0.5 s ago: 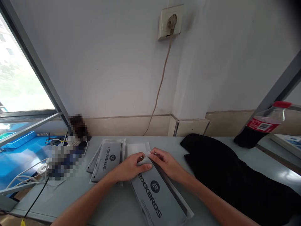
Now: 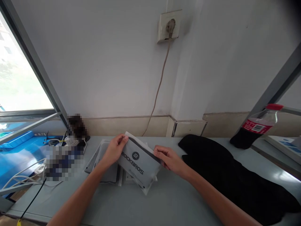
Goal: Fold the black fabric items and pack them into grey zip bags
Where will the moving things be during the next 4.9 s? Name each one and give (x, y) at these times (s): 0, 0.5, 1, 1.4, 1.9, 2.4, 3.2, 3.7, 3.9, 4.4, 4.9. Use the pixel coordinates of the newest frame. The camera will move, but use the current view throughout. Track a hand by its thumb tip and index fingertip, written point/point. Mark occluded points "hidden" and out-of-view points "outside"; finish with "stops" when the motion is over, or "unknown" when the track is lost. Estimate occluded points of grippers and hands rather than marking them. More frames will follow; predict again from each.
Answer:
translucent ROCKBROS zip bag: (139, 162) (144, 173) (150, 181) (150, 159) (145, 160) (139, 157) stops
black fabric balaclava: hidden hidden hidden (155, 143) (167, 138) (159, 165) (159, 154) (176, 171) (175, 170) (160, 156) (145, 170)
left hand: (128, 136)/(128, 143) (134, 143)/(135, 149) (135, 143)/(135, 147) (136, 142)/(135, 144) (132, 144)/(130, 134) (144, 164)/(151, 157) (140, 163)/(144, 156) (141, 162)/(143, 156) (140, 162)/(143, 155) (147, 153)/(150, 153) (142, 153)/(138, 147)
right hand: (152, 150)/(161, 160) (149, 158)/(145, 160) (147, 173)/(147, 177) (156, 148)/(154, 149) (178, 133)/(171, 128) (157, 147)/(155, 144) (168, 140)/(165, 145) (178, 162)/(175, 154) (171, 157)/(175, 158) (169, 137)/(171, 140) (158, 156)/(168, 158)

